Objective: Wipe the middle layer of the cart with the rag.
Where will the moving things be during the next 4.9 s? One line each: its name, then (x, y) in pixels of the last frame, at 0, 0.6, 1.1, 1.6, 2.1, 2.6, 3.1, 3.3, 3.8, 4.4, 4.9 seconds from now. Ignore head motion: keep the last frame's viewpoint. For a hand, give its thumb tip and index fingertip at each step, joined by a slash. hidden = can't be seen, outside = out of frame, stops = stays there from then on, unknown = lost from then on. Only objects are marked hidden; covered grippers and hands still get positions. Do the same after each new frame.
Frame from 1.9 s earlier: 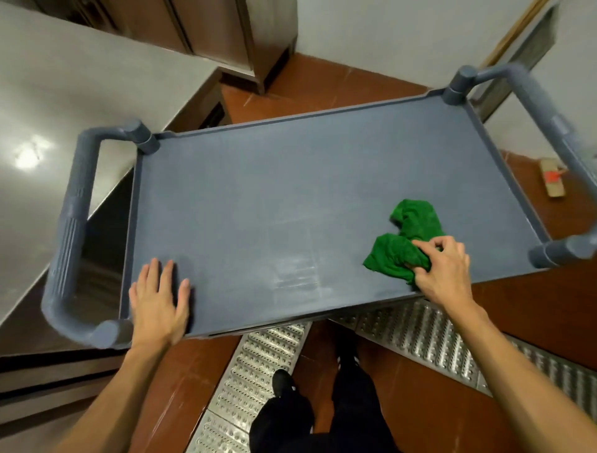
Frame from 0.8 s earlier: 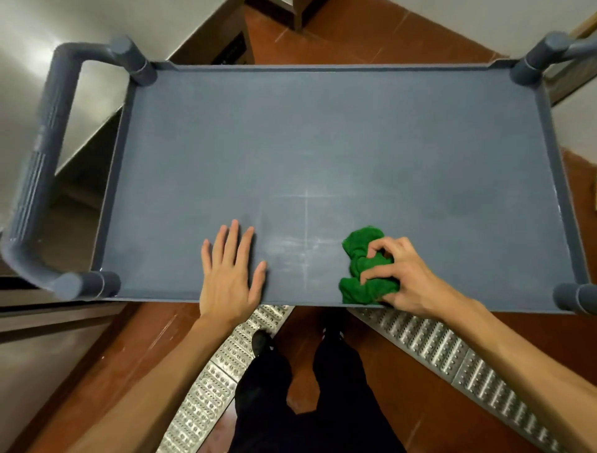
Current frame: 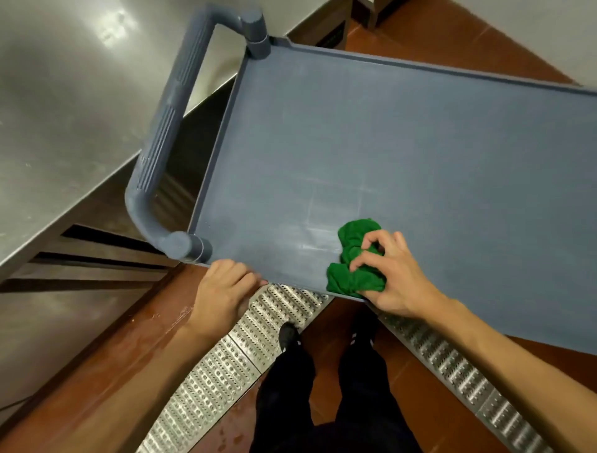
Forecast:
green rag: (355, 260) (260, 236) (329, 253) (428, 254) (539, 256) (562, 250) (524, 309) (456, 344) (409, 363) (415, 376) (386, 338)
left hand: (261, 279)/(253, 279) (260, 274)/(248, 272) (291, 292)/(283, 283) (355, 293)/(348, 286) (339, 275)/(358, 262) (342, 249)/(355, 239) (473, 270)/(462, 271) (433, 299)/(428, 297) (420, 346)/(403, 327) (402, 341)/(400, 347) (385, 334)/(369, 289)
right hand: (360, 288)/(353, 269) (267, 266)/(255, 250) (341, 283)/(329, 263) (433, 284)/(425, 262) (548, 281)/(543, 257) (567, 266)/(577, 243) outside/(533, 273) (530, 333)/(451, 306) (432, 389)/(445, 344) (420, 388)/(434, 323) (411, 313)/(401, 311)

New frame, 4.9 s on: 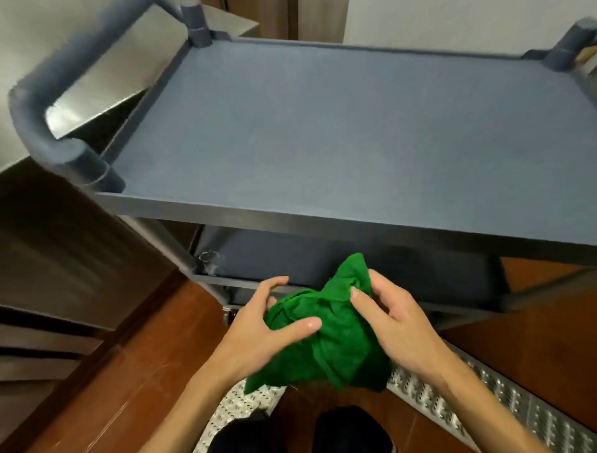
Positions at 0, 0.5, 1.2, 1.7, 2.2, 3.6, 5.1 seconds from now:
green rag: (326, 336) (319, 323) (312, 295) (311, 255) (278, 190) (292, 262) (295, 263)
left hand: (320, 326)/(297, 280) (330, 308)/(331, 284) (301, 266)/(304, 261) (246, 194)/(249, 193) (240, 171)/(236, 163) (249, 263)/(251, 256) (277, 277)/(269, 273)
right hand: (350, 291)/(338, 292) (309, 342)/(303, 287) (359, 294)/(356, 296) (355, 206)/(355, 211) (319, 179)/(314, 174) (325, 275)/(327, 278) (330, 270)/(326, 254)

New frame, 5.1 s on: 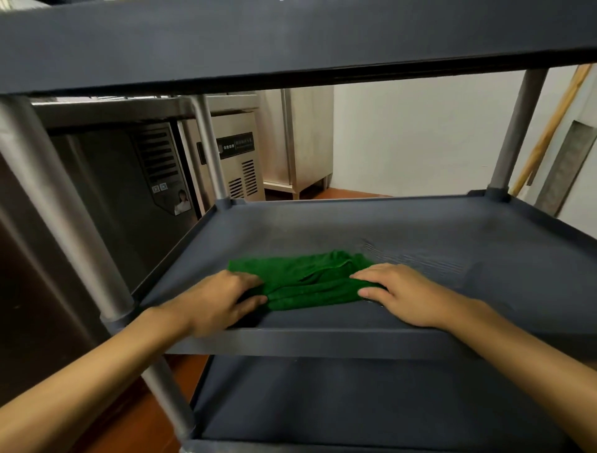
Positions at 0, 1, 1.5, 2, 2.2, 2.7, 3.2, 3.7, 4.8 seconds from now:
green rag: (300, 280) (372, 225) (402, 205) (399, 222) (398, 230) (401, 248) (402, 266) (401, 278) (393, 325)
left hand: (271, 298)/(259, 302) (333, 208)/(323, 195) (359, 212)/(360, 200) (361, 235)/(362, 234) (360, 243)/(358, 242) (358, 262)/(357, 260) (355, 285)/(349, 282) (367, 306)/(356, 288) (329, 362)/(321, 341)
right hand: (358, 290)/(348, 272) (420, 173)/(416, 187) (442, 199)/(437, 197) (438, 234)/(429, 225) (442, 240)/(432, 234) (456, 257)/(442, 249) (463, 276)/(450, 269) (463, 294)/(449, 278) (464, 344)/(447, 333)

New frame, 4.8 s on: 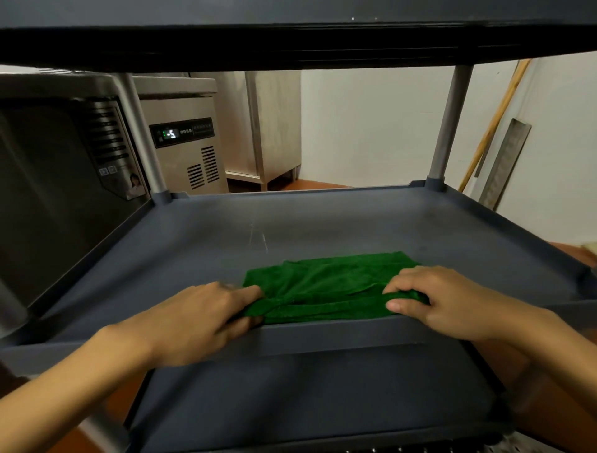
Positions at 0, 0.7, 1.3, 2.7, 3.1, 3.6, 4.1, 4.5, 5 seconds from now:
green rag: (326, 288) (201, 302) (150, 305) (184, 255) (230, 234) (286, 226) (183, 232) (125, 301) (139, 294)
left hand: (263, 320)/(262, 306) (85, 347)/(114, 323) (39, 323)/(55, 309) (144, 266)/(150, 258) (140, 274)/(146, 268) (75, 289)/(88, 279) (66, 275)/(83, 260) (61, 260)/(80, 241) (76, 254)/(107, 258)
right hand: (386, 301)/(376, 294) (236, 312)/(232, 302) (165, 332)/(176, 297) (179, 249)/(168, 231) (235, 222)/(235, 212) (289, 211)/(300, 207) (176, 218)/(185, 223) (63, 274)/(74, 269) (104, 277)/(132, 291)

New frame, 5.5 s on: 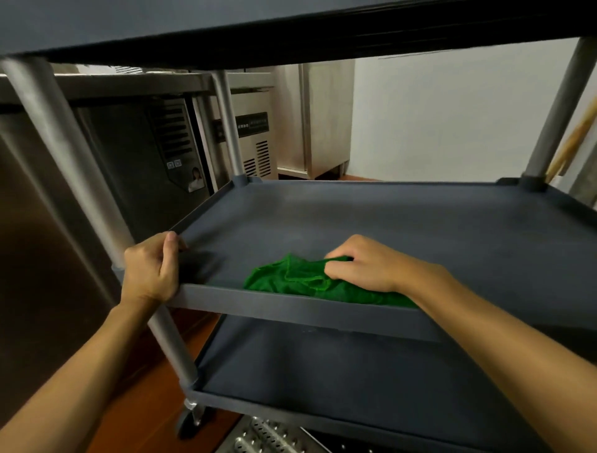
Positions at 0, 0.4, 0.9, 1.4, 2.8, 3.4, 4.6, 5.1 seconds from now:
green rag: (317, 282) (385, 280) (404, 271) (488, 285) (555, 220) (521, 260) (430, 271) (306, 260)
left hand: (171, 231)/(185, 248) (198, 226)/(203, 247) (416, 249)/(400, 236) (424, 250)/(393, 250) (485, 288)/(473, 291) (483, 279)/(456, 259) (237, 241)/(240, 235) (234, 241)/(241, 233)
right hand: (323, 268)/(338, 287) (391, 278)/(403, 290) (395, 285)/(394, 268) (513, 297)/(501, 262) (528, 202)/(545, 203) (499, 249)/(497, 251) (431, 284)/(399, 255) (298, 265)/(277, 247)

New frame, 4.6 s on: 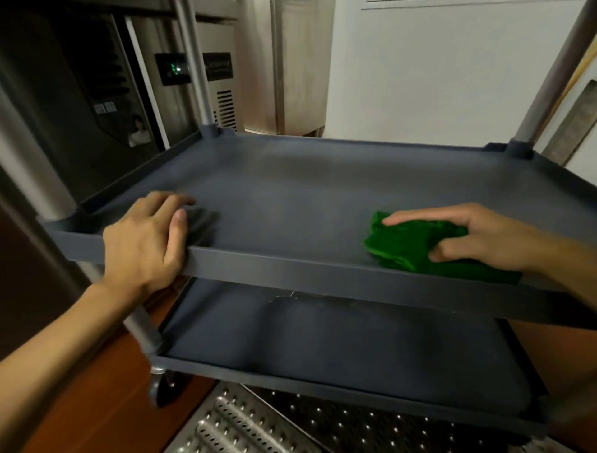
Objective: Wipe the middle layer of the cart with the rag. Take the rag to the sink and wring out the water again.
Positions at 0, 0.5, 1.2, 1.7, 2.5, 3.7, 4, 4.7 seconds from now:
green rag: (424, 247) (274, 232) (215, 209) (305, 219) (408, 176) hidden hidden hidden
left hand: (183, 206)/(191, 199) (180, 206)/(192, 197) (196, 189)/(186, 160) (215, 188)/(209, 182) (276, 228)/(280, 212) unknown
right hand: (423, 261)/(389, 226) (264, 238)/(238, 215) (189, 200)/(174, 188) (306, 220)/(289, 215) (416, 155)/(418, 122) unknown

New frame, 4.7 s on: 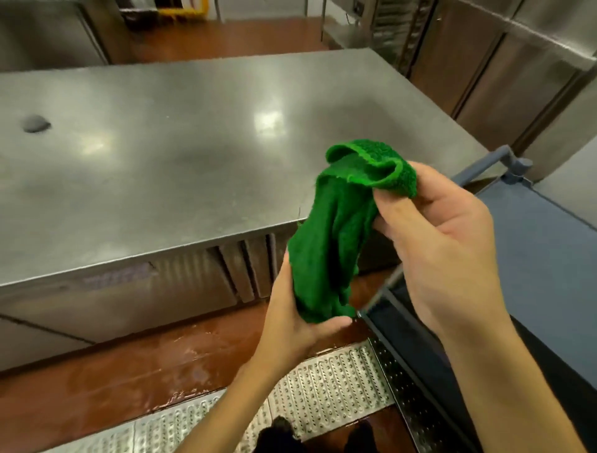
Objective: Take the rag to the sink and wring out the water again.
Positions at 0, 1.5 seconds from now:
green rag: (343, 229) outside
left hand: (353, 322)/(302, 248) outside
right hand: (372, 190)/(357, 172) outside

